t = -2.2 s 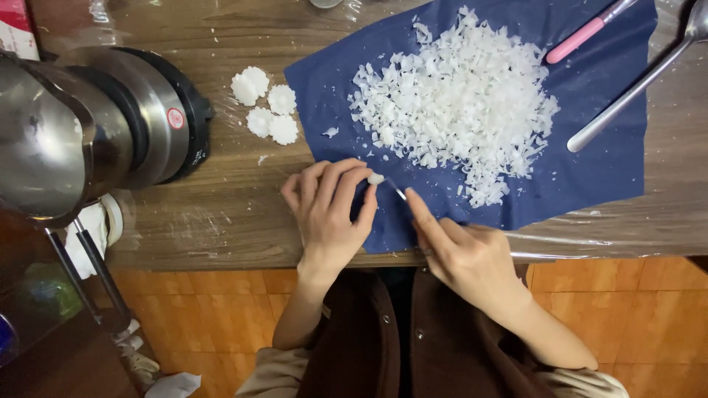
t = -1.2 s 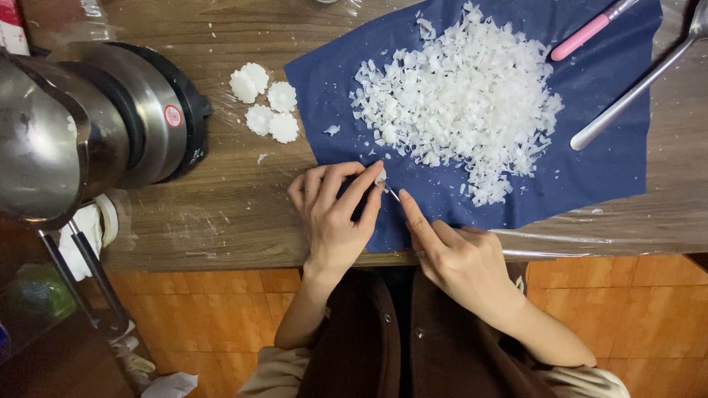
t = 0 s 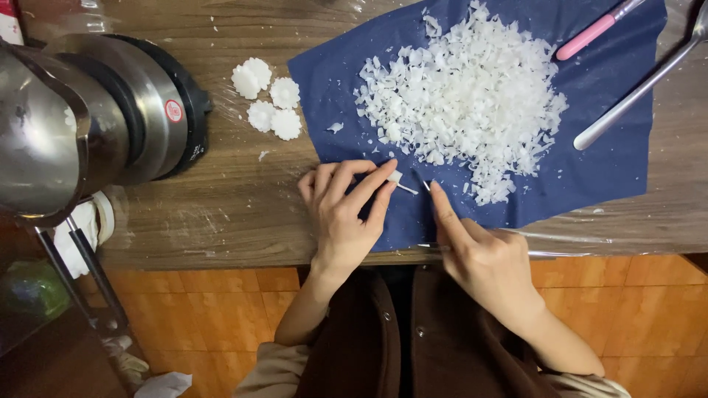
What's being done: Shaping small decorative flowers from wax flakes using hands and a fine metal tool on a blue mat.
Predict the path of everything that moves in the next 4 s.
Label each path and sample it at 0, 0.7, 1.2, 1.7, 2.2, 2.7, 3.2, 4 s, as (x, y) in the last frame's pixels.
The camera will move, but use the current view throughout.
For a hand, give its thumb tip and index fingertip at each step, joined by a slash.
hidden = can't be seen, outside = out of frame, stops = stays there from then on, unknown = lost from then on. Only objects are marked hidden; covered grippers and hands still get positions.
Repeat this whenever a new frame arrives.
small metal craft knife: (426, 185) (409, 196) (407, 195) (411, 189) stops
small white wax piece with wick: (394, 177) (397, 180) (400, 182) (403, 179) (403, 179) (405, 182) stops
left hand: (395, 179)/(396, 163) (397, 181)/(395, 172) (394, 179)/(393, 183) (400, 179)/(399, 177) (399, 178)/(395, 179) (401, 180)/(397, 184) stops
right hand: (452, 226)/(429, 188) (437, 240)/(418, 198) (433, 235)/(417, 197) (439, 236)/(421, 188) (444, 239)/(421, 191) (449, 244)/(421, 192) (445, 251)/(420, 193) (452, 244)/(425, 197)

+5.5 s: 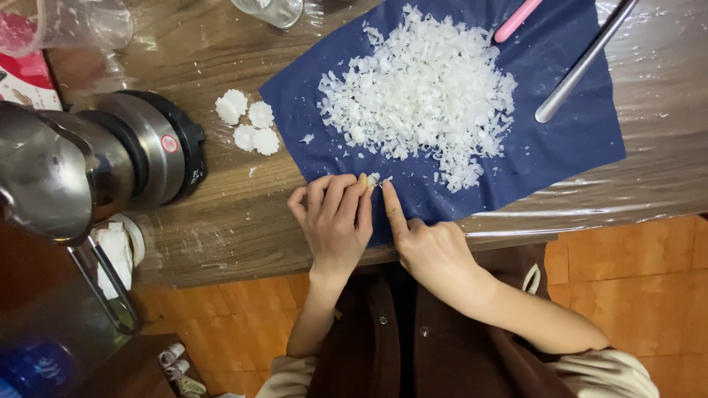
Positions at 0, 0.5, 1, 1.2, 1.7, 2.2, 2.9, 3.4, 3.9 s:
small metal craft knife: (382, 186) (382, 184) (397, 172) (396, 181) (400, 187) (388, 195) (388, 192) stops
left hand: (370, 182)/(368, 188) (375, 182)/(369, 180) (381, 188)/(364, 164) (394, 176)/(381, 152) (395, 148)/(378, 104) (368, 178)/(370, 177) (370, 180)/(371, 175) (374, 177)/(371, 176) (375, 175)/(374, 177)
right hand: (412, 238)/(389, 185) (417, 236)/(391, 186) (432, 210)/(402, 179) (429, 217)/(401, 188) (437, 229)/(411, 186) (416, 231)/(398, 193) (417, 222)/(395, 189) (425, 220)/(396, 189) (421, 233)/(394, 188)

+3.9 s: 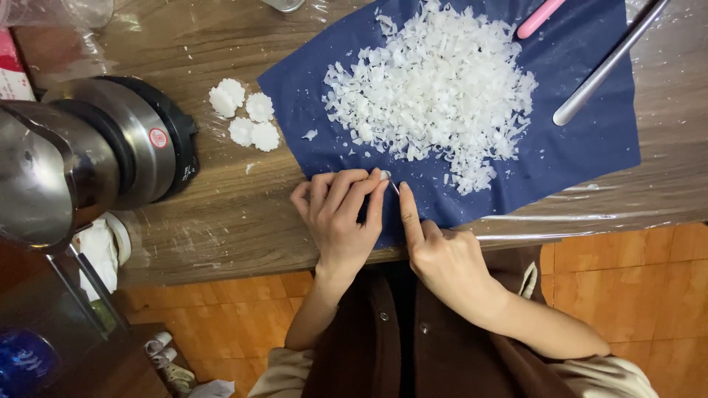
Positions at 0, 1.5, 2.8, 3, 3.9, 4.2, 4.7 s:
small metal craft knife: (395, 188) (394, 191) (398, 186) (407, 179) (393, 191) (393, 188) (397, 184)
right hand: (427, 236)/(402, 189) (423, 237)/(401, 188) (433, 234)/(405, 186) (439, 229)/(416, 181) (425, 245)/(405, 190) stops

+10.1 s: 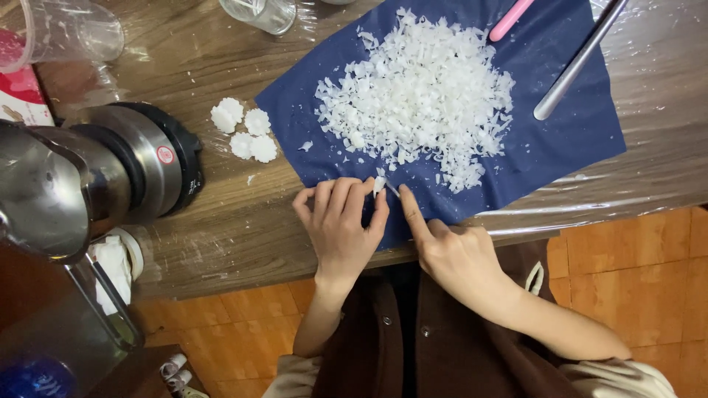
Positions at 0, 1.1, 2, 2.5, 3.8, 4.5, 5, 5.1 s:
left hand: (378, 190)/(375, 185) (380, 191)/(372, 167) (371, 186)/(364, 169) (379, 189)/(378, 183) (376, 191)/(375, 187) (371, 191)/(374, 193) (373, 190)/(372, 182) (373, 189)/(373, 183)
right hand: (433, 232)/(404, 190) (431, 228)/(400, 193) (430, 230)/(402, 195) (432, 235)/(400, 198) (428, 247)/(403, 198) (420, 238)/(398, 201) stops

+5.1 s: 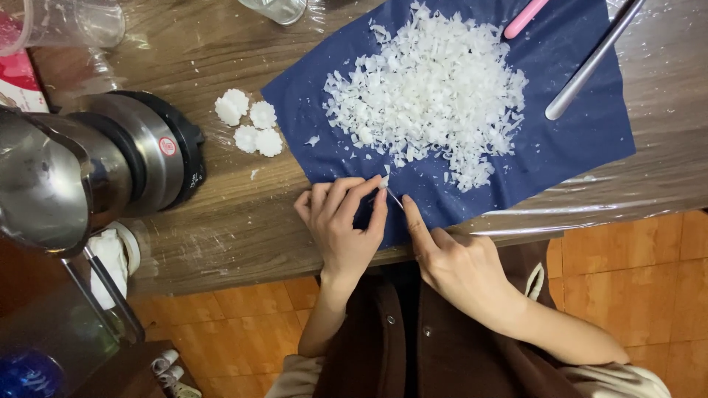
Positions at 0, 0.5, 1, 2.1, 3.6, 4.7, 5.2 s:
small metal craft knife: (396, 199) (395, 196) (396, 198) (395, 193) (405, 183) (393, 196) (391, 198)
left hand: (381, 186)/(382, 180) (384, 189)/(383, 183) (382, 184)/(382, 185) (383, 189)/(382, 186) (405, 183)/(395, 158) (381, 187)/(383, 182) (378, 186)/(378, 186)
right hand: (428, 238)/(404, 200) (426, 233)/(397, 194) (435, 237)/(401, 194) (434, 232)/(404, 191) (449, 223)/(414, 192) (440, 232)/(404, 196) (437, 234)/(402, 197)

